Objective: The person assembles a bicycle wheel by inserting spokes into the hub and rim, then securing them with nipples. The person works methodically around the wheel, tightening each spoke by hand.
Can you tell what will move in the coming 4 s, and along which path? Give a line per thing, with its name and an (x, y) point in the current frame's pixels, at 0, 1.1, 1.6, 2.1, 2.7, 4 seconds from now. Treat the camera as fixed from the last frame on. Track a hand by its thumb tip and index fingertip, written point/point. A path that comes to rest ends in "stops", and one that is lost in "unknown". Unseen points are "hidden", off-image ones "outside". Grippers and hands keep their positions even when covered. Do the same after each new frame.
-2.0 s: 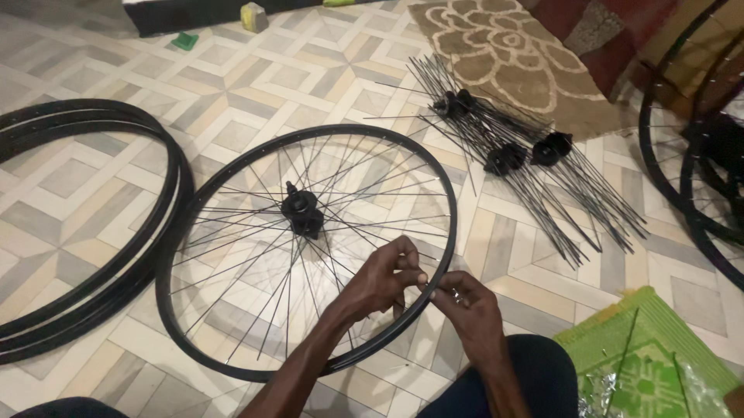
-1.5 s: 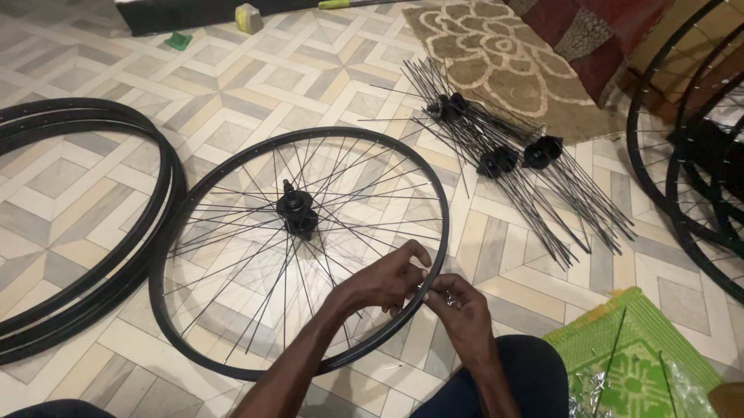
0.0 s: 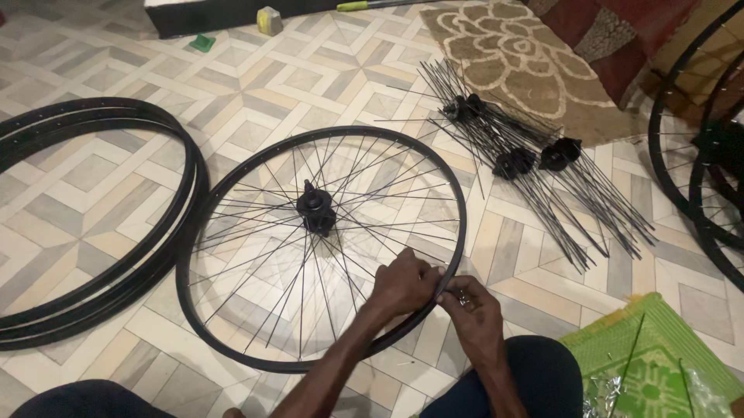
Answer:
partly laced black bicycle wheel: (320, 235) (322, 235) (318, 230) (320, 231) (330, 229) (334, 229)
left hand: (441, 273)/(428, 283) (444, 277)/(433, 273) (420, 357)/(423, 345) (409, 380)/(414, 371) (371, 351)/(378, 345) (311, 224)/(299, 209)
right hand: (442, 297)/(442, 287) (443, 295)/(447, 287) (440, 289)/(440, 283) (446, 287)/(444, 283) (456, 283)/(454, 282) (457, 286)/(460, 289)

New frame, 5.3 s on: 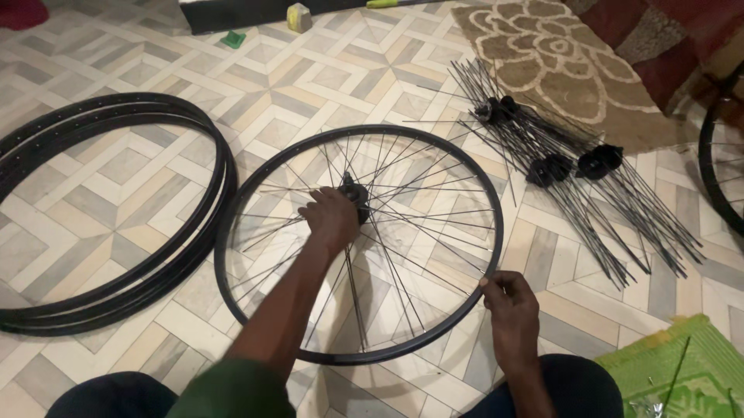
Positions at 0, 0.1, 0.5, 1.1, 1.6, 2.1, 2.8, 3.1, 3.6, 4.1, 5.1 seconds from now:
handful of silver spoke nipples: hidden hidden hidden hidden hidden hidden hidden (500, 304) (494, 321) (494, 318) (493, 310)
left hand: (349, 219)/(321, 187) (347, 226)/(327, 188) (373, 289)/(351, 275) (405, 315)/(397, 317) (397, 311)/(391, 316) (404, 309)/(400, 315) (435, 294)/(402, 268) (446, 308)/(447, 306) (460, 296)/(458, 295) (441, 292)/(453, 275) (448, 281)/(451, 271)
right hand: (482, 281)/(484, 283) (482, 280)/(485, 281) (479, 280)/(484, 279) (479, 283)/(484, 282) (478, 282)/(483, 280) (480, 281)/(484, 281) (500, 287)/(493, 274) (506, 286)/(498, 280) (498, 299)/(491, 302) (476, 300)/(476, 294) (463, 295)/(464, 291)

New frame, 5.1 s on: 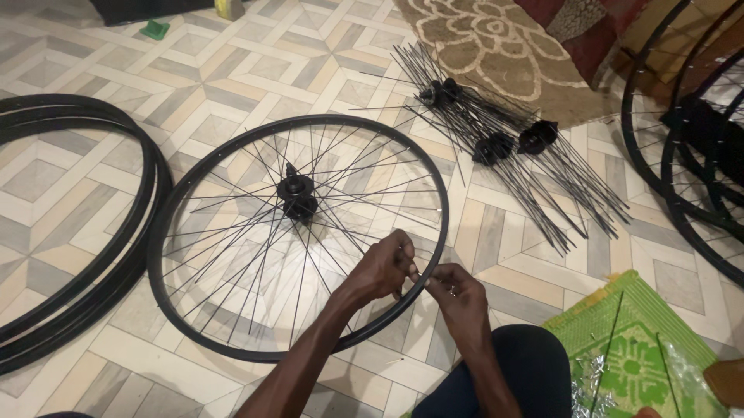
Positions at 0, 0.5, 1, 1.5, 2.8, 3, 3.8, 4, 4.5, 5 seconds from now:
left hand: (408, 267)/(410, 257) (421, 265)/(421, 252) (420, 264)/(425, 253) (420, 264)/(424, 250) (417, 269)/(422, 251) (415, 270)/(423, 251) (426, 297)/(404, 297) (428, 270)/(415, 275) (413, 267)/(413, 262) (415, 263)/(409, 253)
right hand: (423, 279)/(424, 275) (428, 280)/(430, 268) (429, 280)/(429, 271) (428, 280)/(429, 273) (423, 282)/(425, 276) (423, 281)/(425, 275) (456, 277)/(452, 265) (452, 280)/(446, 271) (457, 283)/(447, 277) (457, 275)/(444, 276)

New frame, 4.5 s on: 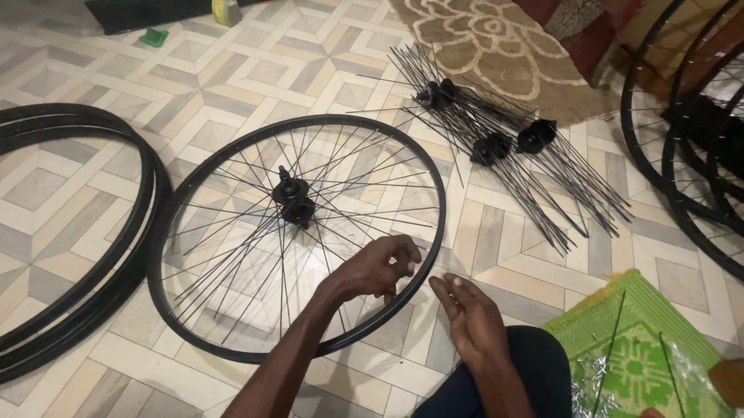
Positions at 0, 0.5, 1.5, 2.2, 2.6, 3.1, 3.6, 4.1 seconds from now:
partly laced black bicycle wheel: (295, 225) (295, 226) (298, 227) (299, 227) (305, 233) (303, 232) (313, 229) (314, 228)
left hand: (412, 270)/(412, 265) (413, 265)/(408, 255) (418, 267)/(410, 258) (420, 267)/(406, 255) (429, 274)/(426, 259) (427, 267)/(432, 255) (434, 263)/(424, 271) (439, 260)/(429, 272)
right hand: (457, 284)/(447, 279) (457, 276)/(445, 278) (431, 283)/(435, 278) (428, 283)/(431, 275) (439, 288)/(441, 278) (436, 287)/(437, 278) (438, 282)/(442, 270) (440, 281)/(442, 269)

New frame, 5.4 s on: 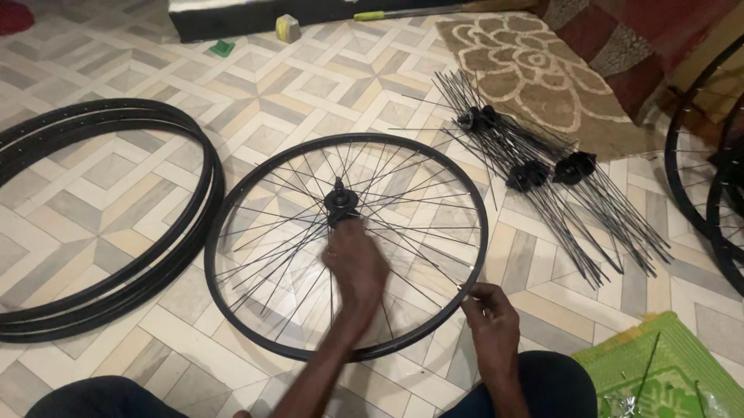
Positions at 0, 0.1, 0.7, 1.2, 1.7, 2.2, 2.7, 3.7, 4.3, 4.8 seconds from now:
left hand: (369, 244)/(357, 225) (344, 241)/(332, 224) (354, 246)/(348, 228) (368, 245)/(363, 235) (406, 263)/(377, 245) (446, 288)/(442, 285) (448, 293)/(448, 295) (440, 288)/(446, 276) stops
right hand: (463, 299)/(465, 292) (463, 299)/(465, 292) (465, 301)/(465, 295) (463, 289)/(466, 288) (472, 287)/(472, 271) (482, 290)/(478, 284) (488, 301)/(485, 296) (470, 303)/(470, 298) (457, 304)/(461, 302) (452, 306)/(458, 303)

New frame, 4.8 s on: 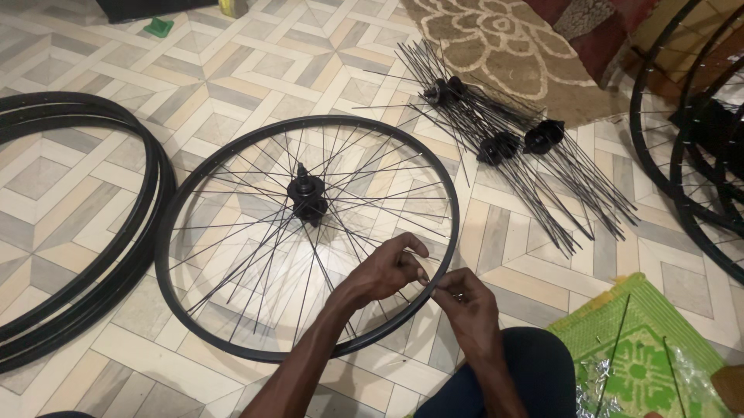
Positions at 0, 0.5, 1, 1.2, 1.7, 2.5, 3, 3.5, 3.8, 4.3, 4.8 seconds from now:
left hand: (419, 273)/(422, 257) (426, 277)/(430, 260) (425, 267)/(431, 256) (426, 266)/(430, 256) (427, 268)/(430, 257) (422, 273)/(428, 254) (425, 269)/(429, 251) (431, 262)/(431, 244) (443, 250)/(444, 240) (428, 301)/(420, 294) (422, 260)/(423, 259)
right hand: (431, 288)/(437, 285) (430, 289)/(434, 282) (429, 287)/(436, 277) (429, 289)/(435, 279) (430, 286)/(432, 281) (429, 286)/(432, 280) (428, 287)/(432, 280) (453, 276)/(446, 271) (450, 291)/(442, 279) (459, 285)/(454, 275) (451, 277)/(447, 269)

